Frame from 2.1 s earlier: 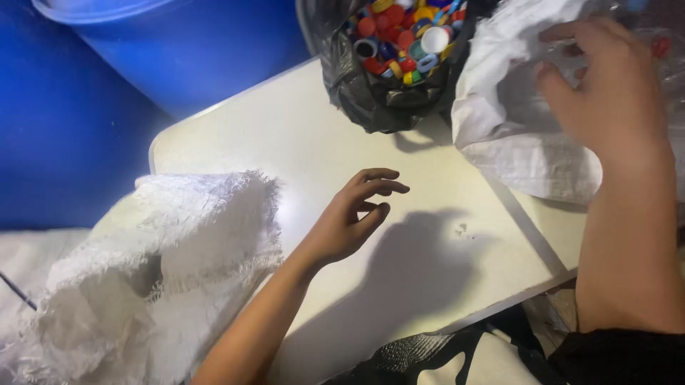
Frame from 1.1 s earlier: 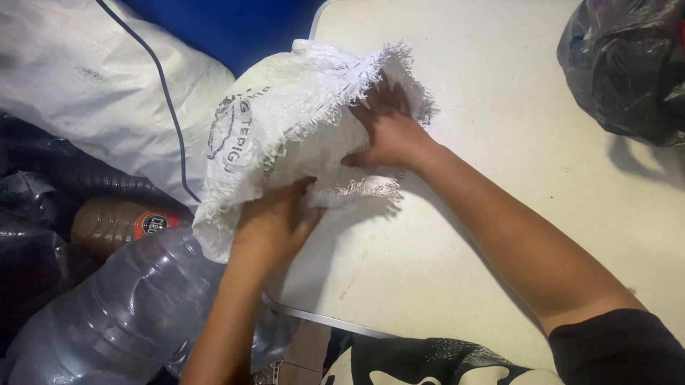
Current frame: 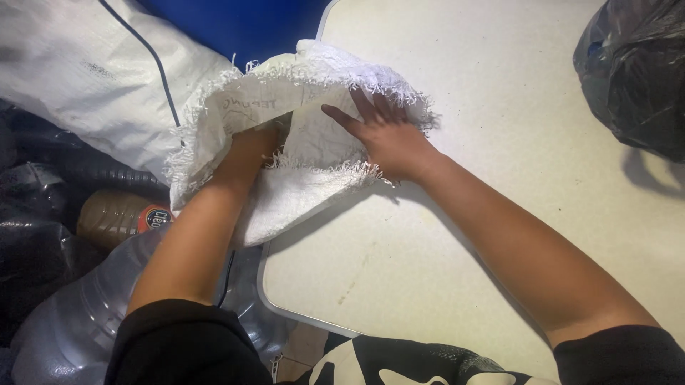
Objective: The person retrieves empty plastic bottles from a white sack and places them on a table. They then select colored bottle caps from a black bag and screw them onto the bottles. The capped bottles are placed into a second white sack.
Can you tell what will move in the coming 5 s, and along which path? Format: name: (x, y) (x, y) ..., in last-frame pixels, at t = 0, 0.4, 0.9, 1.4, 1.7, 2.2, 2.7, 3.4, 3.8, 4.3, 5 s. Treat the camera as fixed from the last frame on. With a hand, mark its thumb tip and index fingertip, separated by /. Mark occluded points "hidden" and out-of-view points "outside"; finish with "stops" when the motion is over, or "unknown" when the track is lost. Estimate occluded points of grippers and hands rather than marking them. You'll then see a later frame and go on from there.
white woven sack with printed lettering: (294, 139) (305, 142) (295, 144) (306, 144) (278, 158) stops
clear plastic bottle with red neck ring: hidden hidden hidden (317, 152) (445, 147) (512, 142) (506, 147) (488, 160) (485, 182) (481, 199) (484, 180)
left hand: (273, 146)/(280, 131) (295, 154)/(299, 144) (297, 165)/(300, 152) (312, 164)/(316, 147) (438, 164)/(439, 132) (488, 171)/(483, 165) (498, 202)/(495, 186) (483, 168)/(489, 164) (479, 172)/(468, 186) (483, 176)/(476, 179) (486, 167)/(476, 181)
right hand: (371, 143)/(325, 107) (372, 145)/(327, 104) (356, 171)/(354, 129) (379, 112)/(383, 117) (482, 109)/(445, 105) (510, 169)/(513, 147) (514, 161)/(504, 146) (495, 176)/(483, 185) (497, 168)/(492, 186) (492, 171)/(480, 177) (491, 173)/(486, 176)

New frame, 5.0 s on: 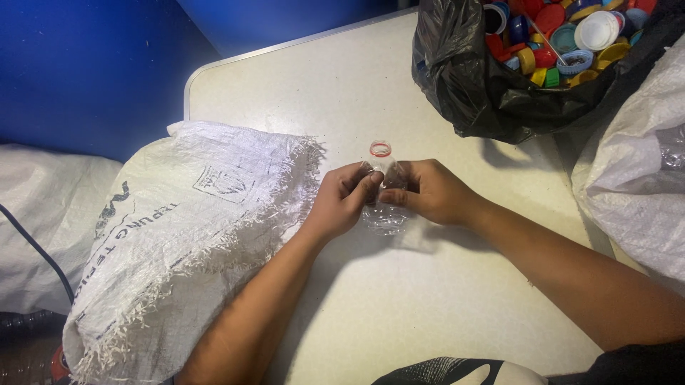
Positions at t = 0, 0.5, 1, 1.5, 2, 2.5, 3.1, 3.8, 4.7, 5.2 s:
clear plastic bottle with red neck ring: (384, 192) (387, 201) (390, 206) (391, 209) (381, 209) (384, 211) (374, 224) (375, 222) (362, 139) (371, 151)
red bottle cap: hidden hidden hidden hidden (412, 125) (388, 162) (389, 175) hidden (352, 95) (367, 106)
left hand: (381, 181)/(379, 195) (377, 178)/(380, 188) (383, 177)/(366, 192) (388, 182)/(372, 194) (381, 182)/(385, 179) (385, 184)/(381, 190) (378, 188)/(384, 191) (391, 201)/(398, 188) (361, 163)/(355, 129) (357, 155)/(365, 145)
right hand: (386, 187)/(385, 189) (383, 196)/(394, 206) (517, 61)/(521, 48) (518, 62)/(530, 40) (417, 124)/(412, 121) (402, 167)/(383, 152) (390, 177)/(392, 174) (377, 168)/(400, 189) (366, 176)/(364, 156) (375, 165)/(375, 170)

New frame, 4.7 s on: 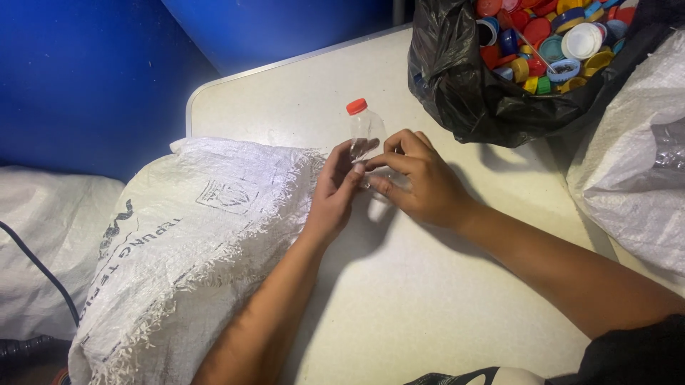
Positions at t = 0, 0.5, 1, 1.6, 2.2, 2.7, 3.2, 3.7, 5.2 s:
clear plastic bottle with red neck ring: (367, 148) (376, 159) (377, 171) (388, 167) (376, 157) (367, 156) (362, 152) (404, 146) outside
red bottle cap: (356, 106) (371, 116) (364, 125) (393, 119) (379, 108) (351, 112) (347, 108) (405, 103) outside
plain white woven sack: (634, 155) (634, 155) (634, 155) (634, 155) (634, 155) (634, 155) (634, 155) (634, 155) outside
left hand: (367, 171)/(360, 139) (362, 164)/(369, 154) (361, 160)/(369, 155) (380, 179)/(379, 183) (375, 177)/(376, 168) (374, 172)/(373, 181) (369, 168)/(373, 172) (398, 197)/(394, 187) (671, 114)/outside
right hand: (372, 184)/(370, 165) (381, 174)/(380, 179) (383, 175)/(377, 189) (395, 143)/(397, 172) (377, 188)/(375, 200) (383, 180)/(378, 186) (376, 181)/(372, 195) (406, 159)/(406, 144) (680, 145)/outside

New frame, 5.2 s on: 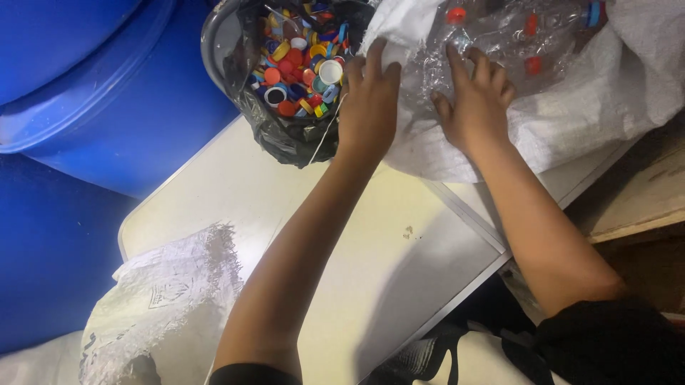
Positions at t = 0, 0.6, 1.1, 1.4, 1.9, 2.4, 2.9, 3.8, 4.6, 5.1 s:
white woven sack with printed lettering: (161, 315) (161, 315) (161, 315) (161, 315) (161, 315) (130, 370) (132, 366) (174, 333) (148, 358) (148, 358)
clear plastic bottle with white neck ring: hidden hidden hidden hidden hidden hidden hidden hidden (164, 275) (279, 204)
plain white woven sack: (546, 91) (385, 124) stops
left hand: (389, 91)/(397, 69) (354, 124)/(354, 84) (292, 134)/(298, 113) (238, 147)/(230, 131) (191, 338)/(188, 337) outside outside/(99, 382) (178, 321)/(156, 315) (143, 303)/(143, 293) (275, 211)/(278, 206)
right hand: (437, 99)/(454, 46) (410, 85)/(423, 69) (252, 244)/(248, 248) (267, 338)/(280, 329) (244, 347)/(227, 337) (174, 283)/(161, 277) (213, 384)/(152, 358) (249, 331)/(240, 323) (257, 262)/(256, 249) (292, 205)/(288, 205)

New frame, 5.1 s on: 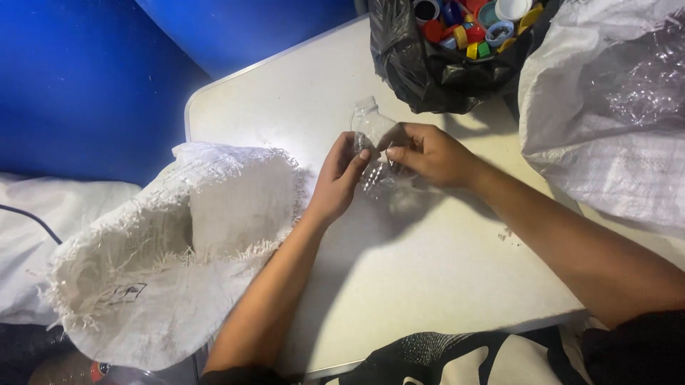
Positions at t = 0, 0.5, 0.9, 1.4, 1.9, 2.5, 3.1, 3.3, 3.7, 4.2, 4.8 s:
clear plastic bottle with white neck ring: (374, 144) (371, 165) (375, 169) (374, 174) (372, 168) (371, 178) (369, 177) (369, 182) (369, 192) (370, 197) (368, 202)
blue bottle cap: hidden hidden hidden hidden hidden hidden (399, 51) (365, 129) (369, 140) (373, 146) (370, 152)
left hand: (367, 152)/(369, 146) (361, 155)/(367, 146) (371, 159)/(373, 152) (368, 158)/(362, 162) (369, 156)/(362, 160) (369, 159)/(356, 168) (366, 164)/(358, 162) (368, 170)/(367, 157) (370, 174)/(370, 161) (370, 180)/(375, 168) (373, 185)/(370, 185)
right hand: (390, 152)/(380, 149) (389, 152)/(385, 156) (383, 160)/(385, 162) (381, 166)/(387, 167) (379, 167)/(380, 142) (449, 23)/(433, 3) (403, 62)/(411, 45) (376, 131)/(363, 114) (372, 147)/(361, 133) (379, 157)/(361, 137) (365, 165)/(389, 153)

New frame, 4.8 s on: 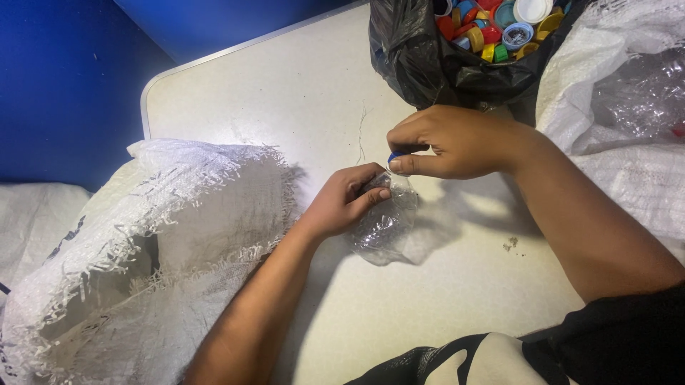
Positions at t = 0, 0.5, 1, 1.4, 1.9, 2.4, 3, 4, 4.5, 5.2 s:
clear plastic bottle with white neck ring: (384, 212) (384, 206) (375, 111) (333, 126) (347, 123) (352, 123) (356, 110) outside outside hidden
blue bottle cap: (395, 159) (366, 111) (340, 66) (291, 93) (318, 82) (332, 74) (344, 56) outside outside outside
plain white woven sack: (619, 112) (619, 112) (619, 112) (619, 112) (619, 112) (619, 112) (619, 112) (619, 112) outside outside
left hand: (391, 194)/(385, 192) (390, 188)/(377, 187) (344, 147)/(323, 130) (333, 147)/(330, 124) (361, 157)/(346, 130) (359, 153)/(341, 124) (368, 156)/(339, 110) (635, 172)/outside (584, 90)/(630, 59) (563, 118)/(622, 73)
right hand: (392, 175)/(413, 160) (381, 156)/(413, 164) (378, 147)/(387, 132) (362, 157)/(368, 123) (364, 147)/(361, 145) (367, 151)/(364, 150) (388, 162)/(374, 135) (650, 150)/outside (620, 106)/(635, 58) (660, 65)/outside

